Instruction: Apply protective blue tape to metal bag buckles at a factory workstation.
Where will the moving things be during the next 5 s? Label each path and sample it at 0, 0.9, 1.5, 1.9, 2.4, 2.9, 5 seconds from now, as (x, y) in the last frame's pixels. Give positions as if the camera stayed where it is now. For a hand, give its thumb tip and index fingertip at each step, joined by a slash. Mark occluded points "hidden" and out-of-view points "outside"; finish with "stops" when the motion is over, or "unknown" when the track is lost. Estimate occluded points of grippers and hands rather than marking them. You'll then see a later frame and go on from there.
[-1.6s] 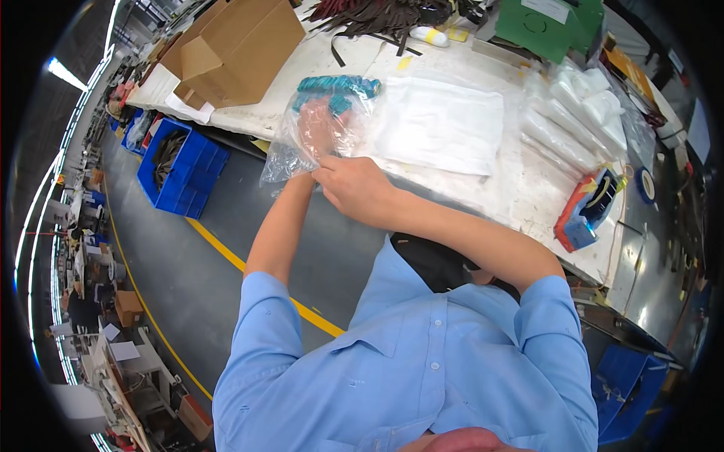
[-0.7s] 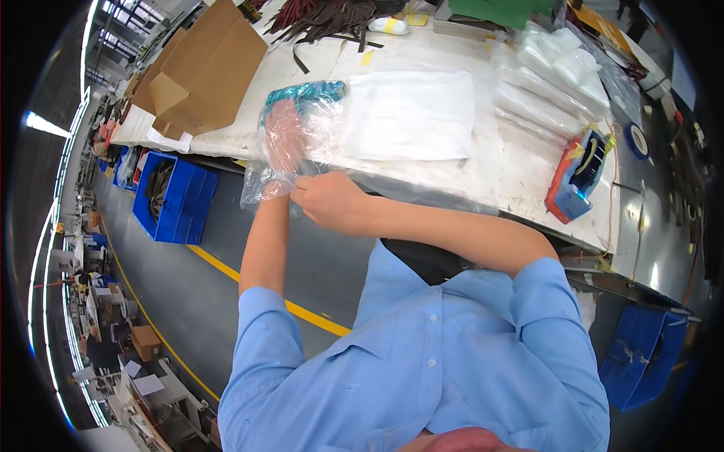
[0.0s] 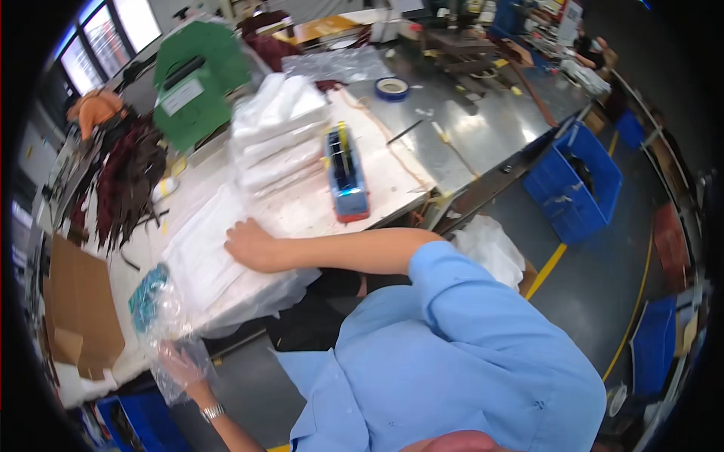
white tissue wrapping sheet: (221, 258) (256, 298) (435, 271) (483, 250) (474, 263) (478, 253) (479, 244)
white tissue-wrapped bundle of gold buckles: (277, 102) (277, 102) (277, 102) (277, 102) (277, 102) (277, 102) (224, 139)
left hand: (180, 352)/(164, 341) (240, 302)/(219, 278) (379, 283)/(384, 258) (395, 298)/(400, 292) (400, 288)/(403, 282) (402, 285)/(405, 279) (220, 117)/(236, 118)
right hand: (238, 254)/(236, 250) (260, 282)/(253, 282) (442, 243)/(428, 221) (473, 263)/(482, 251) (439, 269)/(445, 264) (450, 273)/(458, 263) (379, 266)/(383, 244)

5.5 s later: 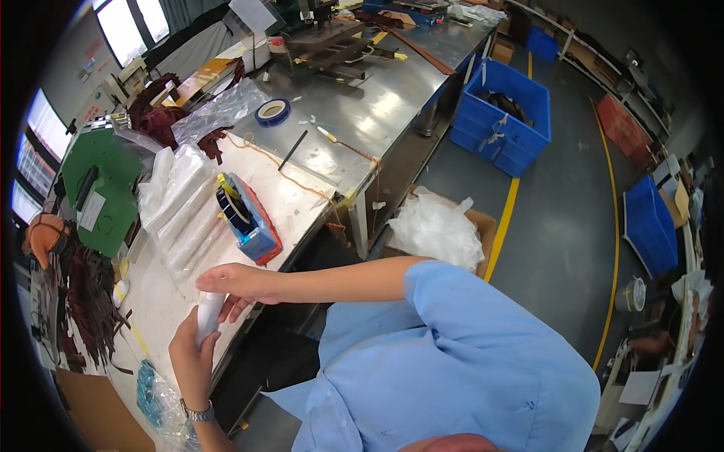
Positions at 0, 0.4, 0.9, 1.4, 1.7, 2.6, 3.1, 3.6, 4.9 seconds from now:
clear plastic bag with blue-taped buckles: (165, 412) (165, 412) (165, 412) (171, 426) (175, 421) (169, 427) stops
white tissue-wrapped bundle of gold buckles: (209, 313) (207, 335) (209, 330) (212, 322) (212, 322) (212, 322) (212, 322) (209, 324) (220, 326)
left hand: (212, 331)/(198, 307) (200, 354)/(186, 336) outside/(188, 450) (188, 432)/(181, 428) (165, 409)/(161, 409) (150, 397)/(153, 403) (188, 446)/(188, 446) (201, 352)/(187, 345) (205, 349)/(194, 339)
right hand: (203, 285)/(200, 291) (216, 318)/(207, 310) (220, 345)/(198, 342) (220, 422)/(226, 408) (196, 419)/(215, 427) (195, 427)/(209, 434) (208, 395)/(207, 393) (226, 311)/(203, 302) (229, 315)/(218, 302)

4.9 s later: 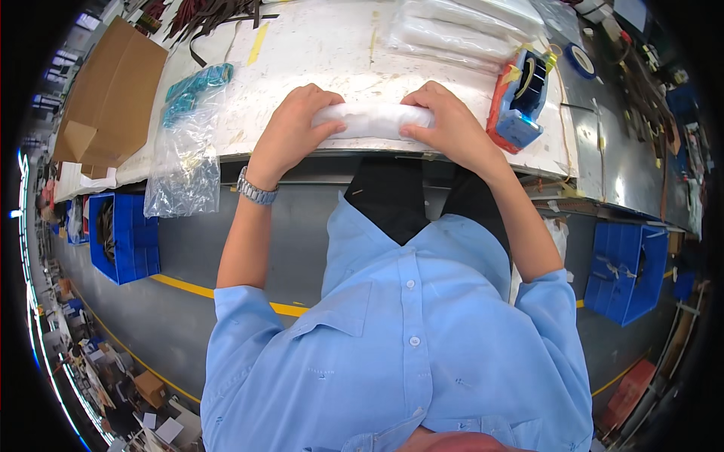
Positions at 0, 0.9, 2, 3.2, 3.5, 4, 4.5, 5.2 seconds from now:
white tissue-wrapped bundle of gold buckles: (372, 120) (367, 109) (366, 115) (361, 114) (363, 114) (357, 103) (359, 117) (370, 114)
left hand: (337, 122)/(337, 102) (331, 118)/(327, 91) (331, 115)/(328, 98) (316, 119)/(312, 109) (322, 119)/(320, 111) (326, 114)/(322, 97) (322, 125)/(318, 117) (353, 134)/(350, 127)
right hand: (407, 129)/(407, 106) (403, 119)/(400, 89) (394, 119)/(397, 97) (400, 115)/(406, 101) (393, 123)/(392, 99) (391, 106)/(387, 90) (392, 131)/(383, 105) (395, 127)/(397, 122)

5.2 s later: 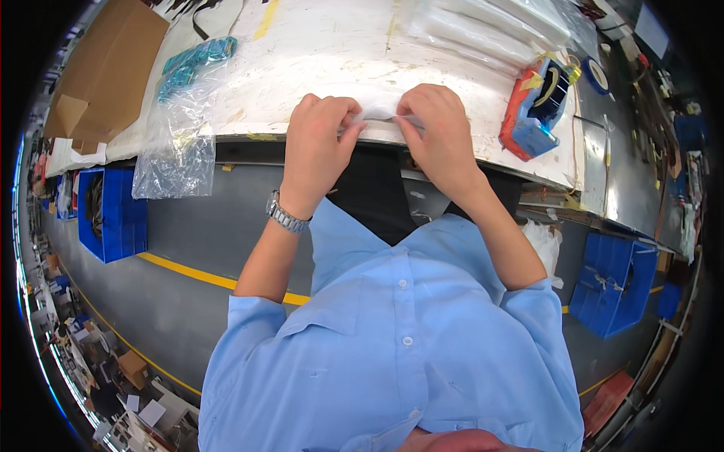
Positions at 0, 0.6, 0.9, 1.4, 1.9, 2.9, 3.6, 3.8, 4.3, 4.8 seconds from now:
thin metal cutting tool on a cord: (608, 147) (608, 147) (608, 140) (475, 128) (407, 110) (396, 107) (436, 36) (396, 98) (547, 224) (606, 246)
left hand: (358, 123)/(357, 116) (348, 120)/(348, 114) (370, 120)/(366, 116) (363, 120)/(363, 115) (363, 123)/(366, 116) (362, 126)/(366, 120) (365, 106)/(361, 81) (361, 111)/(359, 85) (354, 109)/(363, 98) (363, 115)/(370, 103)
right hand: (404, 121)/(407, 115) (593, 133)/(599, 129) (608, 144)/(612, 150) (500, 145)/(491, 127) (428, 119)/(423, 113) (406, 112)/(406, 111) (429, 52)/(433, 76) (417, 105)/(418, 106) (551, 234)/(547, 215) (602, 249)/(604, 242)

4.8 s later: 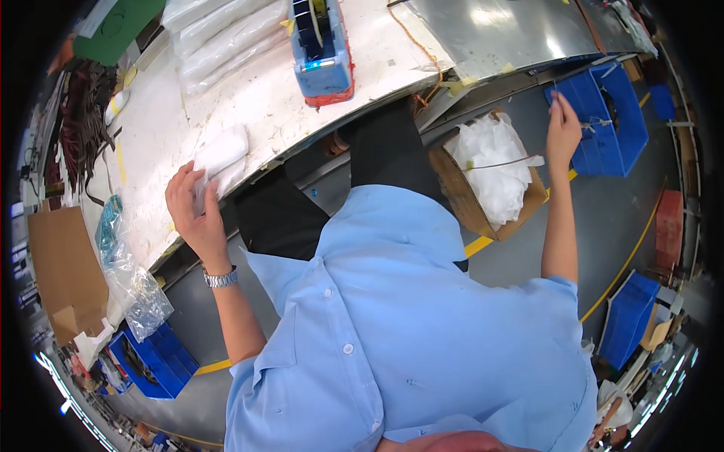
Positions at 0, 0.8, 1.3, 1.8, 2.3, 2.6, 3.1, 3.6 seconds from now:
white tissue-wrapped bundle of gold buckles: (215, 159) (211, 162) (202, 164) (189, 170) (187, 174) (191, 173) (185, 183) (188, 184)
thin metal cutting tool on a cord: (554, 96) (472, 7) stops
left hand: (207, 183)/(201, 173) (196, 161)/(193, 157) (187, 191)/(179, 172) (166, 191)/(158, 185) (168, 200)/(161, 190) (157, 194)/(157, 191) (165, 206)/(158, 191) (149, 186)/(139, 179)
right hand: (552, 102)/(550, 93) (239, 163)/(210, 148) (222, 145)/(207, 127) (207, 143)/(210, 124) (222, 150)/(203, 132) (197, 135)/(205, 120) (211, 157)/(199, 136) (194, 128)/(186, 113)

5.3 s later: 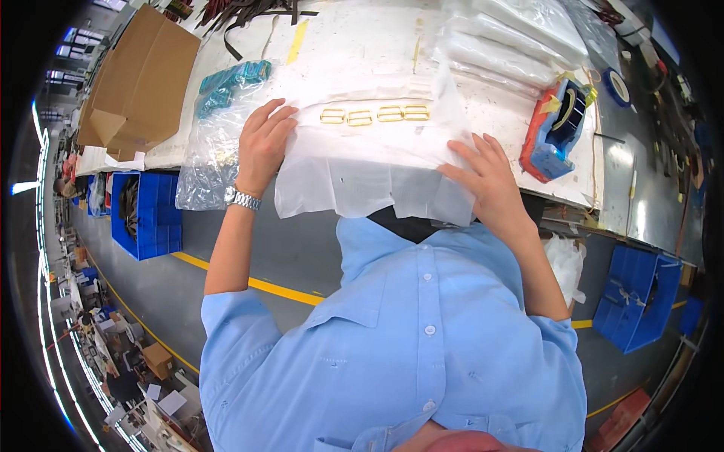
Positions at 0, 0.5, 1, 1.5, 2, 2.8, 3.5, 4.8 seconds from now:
white tissue-wrapped bundle of gold buckles: (373, 133) (370, 136) (364, 132) (374, 128) (374, 125) (374, 114) (377, 105) (371, 112)
left hand: (287, 126)/(293, 123) (277, 133)/(286, 127) (321, 99)/(334, 83) (318, 91)/(321, 76) (319, 82)/(325, 67) (324, 48)/(327, 38) (332, 33)/(333, 30) (313, 32)/(314, 19)
right hand: (472, 182)/(446, 168) (480, 209)/(453, 191) (387, 96)/(374, 83) (425, 74)/(423, 63) (428, 76)/(417, 67) (417, 40)/(413, 39) (417, 25)/(413, 29) (441, 134)/(444, 102)

